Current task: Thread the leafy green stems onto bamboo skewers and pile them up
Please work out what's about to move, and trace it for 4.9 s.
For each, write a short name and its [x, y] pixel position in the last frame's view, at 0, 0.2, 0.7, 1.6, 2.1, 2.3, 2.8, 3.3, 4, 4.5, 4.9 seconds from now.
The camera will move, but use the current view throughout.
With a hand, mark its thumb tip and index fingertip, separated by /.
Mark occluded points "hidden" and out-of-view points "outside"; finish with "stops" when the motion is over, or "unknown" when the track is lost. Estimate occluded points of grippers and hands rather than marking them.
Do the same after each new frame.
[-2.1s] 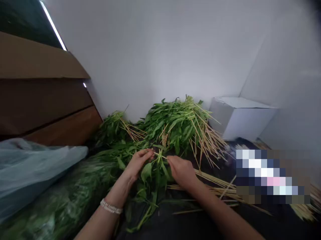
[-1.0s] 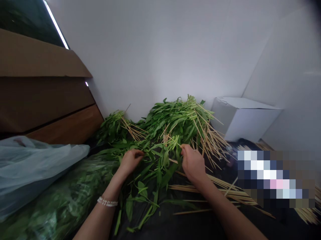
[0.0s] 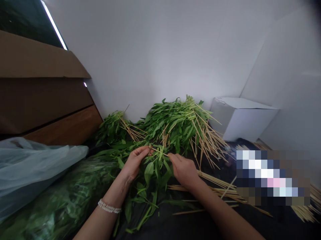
bamboo skewer with leafy greens: [161, 153] [162, 153] [162, 154] [161, 155] [161, 155] [162, 156] [169, 147] [176, 141] [172, 145] stops
left hand: [151, 150]/[151, 148] [152, 150]/[151, 149] [152, 150]/[151, 149] [154, 151]/[152, 150] [153, 152]/[152, 151] [154, 153]/[154, 153] [145, 146]/[147, 147] [139, 158]/[148, 150] [140, 156]/[145, 154] [141, 156]/[144, 154] [142, 147]/[141, 142]
right hand: [174, 160]/[167, 156] [174, 161]/[167, 157] [174, 161]/[167, 157] [174, 163]/[167, 158] [173, 162]/[167, 158] [173, 163]/[166, 159] [179, 155]/[174, 152] [184, 149]/[180, 147] [180, 152]/[176, 150] stops

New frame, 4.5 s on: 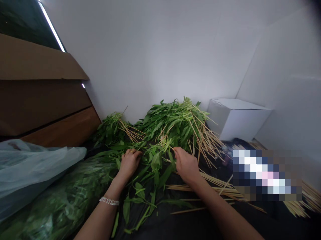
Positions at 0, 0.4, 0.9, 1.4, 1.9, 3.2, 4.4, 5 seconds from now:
bamboo skewer with leafy greens: [168, 145] [168, 146] [175, 139] [175, 140] [180, 138] [160, 153] [159, 155] [159, 157]
leafy green stem: hidden [144, 155] [154, 161] hidden hidden hidden hidden hidden
leafy green stem: hidden hidden hidden hidden [152, 153] [150, 162] [149, 164] [149, 165]
left hand: [140, 156]/[143, 155] [140, 147]/[140, 143] [151, 157]/[153, 157] [164, 170]/[172, 166] [145, 149]/[145, 145] [150, 150]/[151, 148] [150, 152]/[150, 152] [157, 157]/[157, 151]
right hand: [177, 153]/[173, 152] [177, 153]/[173, 151] [183, 149]/[179, 147] [183, 149]/[178, 147] [186, 148]/[182, 146] [171, 159]/[166, 158] [171, 161]/[165, 159] [169, 162]/[164, 161]

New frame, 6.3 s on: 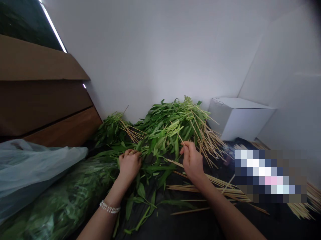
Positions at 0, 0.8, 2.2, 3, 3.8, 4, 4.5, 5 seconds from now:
bamboo skewer with leafy greens: [177, 133] [177, 133] [154, 151] [155, 152] stops
leafy green stem: hidden hidden [139, 155] [142, 157] [143, 159] stops
left hand: [140, 157]/[141, 155] [142, 157]/[144, 156] [141, 147]/[140, 143] [143, 149]/[141, 146] [145, 150]/[142, 147] [146, 150]/[144, 147] stops
right hand: [185, 148]/[182, 145] [184, 148]/[180, 145] [171, 160]/[166, 159] stops

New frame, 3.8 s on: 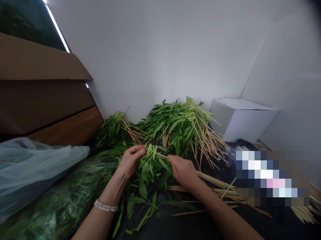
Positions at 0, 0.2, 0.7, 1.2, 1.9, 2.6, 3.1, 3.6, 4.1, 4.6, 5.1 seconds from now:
bamboo skewer with leafy greens: [157, 153] [157, 153] [157, 153] [157, 154] [162, 128] [134, 119] [127, 120] stops
left hand: [146, 150]/[144, 147] [147, 150]/[145, 147] [147, 151]/[145, 149] [148, 151]/[147, 149] [133, 142]/[149, 141] [145, 125]/[145, 129] [130, 129]/[128, 130] [152, 141]/[152, 140] [143, 155]/[139, 158] [143, 164]/[144, 164] [139, 145]/[137, 152]
right hand: [172, 161]/[167, 159] [172, 161]/[167, 159] [172, 162]/[167, 159] [172, 161]/[166, 159] [178, 152]/[174, 154] [167, 163]/[164, 158] [168, 161]/[165, 157] [174, 156]/[171, 152] [183, 164]/[184, 166] [181, 160]/[180, 161] [182, 163]/[181, 164]

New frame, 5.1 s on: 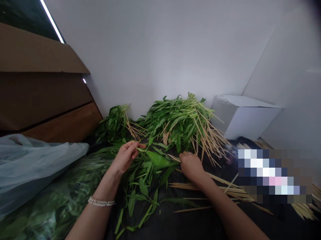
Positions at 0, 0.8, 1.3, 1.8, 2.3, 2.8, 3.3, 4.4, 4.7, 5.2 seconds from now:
bamboo skewer: [175, 159] [160, 154] [160, 154] [162, 152] [161, 153] [161, 153] [161, 153] [165, 151] [175, 142] [175, 142]
leafy green stem: [154, 157] [151, 167] [150, 167] [148, 166] [144, 166] [144, 166] [145, 166] [153, 166] [160, 161] [158, 159]
left hand: [140, 142]/[137, 149] [149, 150]/[148, 148] [150, 150]/[150, 145] [150, 150]/[150, 147] [150, 150]/[151, 148] [151, 150]/[151, 148] [152, 151]/[152, 150] [158, 155]/[159, 151] [158, 184]/[158, 178] [157, 179]/[158, 178]
right hand: [183, 161]/[182, 161] [173, 160]/[165, 154] [173, 160]/[166, 155] [174, 158]/[168, 154] [174, 159]/[168, 154] [174, 159]/[167, 154] [173, 160]/[167, 155] [176, 157]/[169, 153] [183, 150]/[179, 146] [182, 151]/[178, 148]

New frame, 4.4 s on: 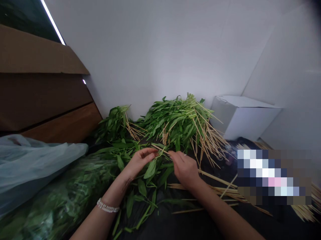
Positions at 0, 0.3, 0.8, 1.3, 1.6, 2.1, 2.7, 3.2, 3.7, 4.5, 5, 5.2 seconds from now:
bamboo skewer: [164, 151] [174, 143] [174, 143] [161, 152] [160, 153] [160, 153] [160, 154] stops
leafy green stem: [151, 166] [158, 161] [157, 159] [152, 165] [153, 165] [153, 165] [153, 165] [153, 165] [153, 165] [152, 167] stops
leafy green stem: hidden hidden [155, 179] [144, 153] [147, 156] [148, 155] [147, 157] [147, 158] [147, 159] [148, 160] stops
left hand: [157, 155]/[158, 152] [157, 185]/[156, 178] [155, 179]/[157, 179] [147, 147]/[147, 144] [149, 149]/[151, 147] [148, 148]/[149, 146] [149, 150]/[151, 148] [150, 150]/[150, 148] [150, 151]/[150, 149] [152, 152]/[151, 150] stops
right hand: [174, 158]/[168, 153] [182, 151]/[178, 147] [181, 152]/[177, 148] [172, 159]/[167, 156] [173, 160]/[166, 155] [172, 160]/[166, 155] [172, 160]/[165, 156] [172, 161]/[165, 156] [172, 162]/[165, 156] stops

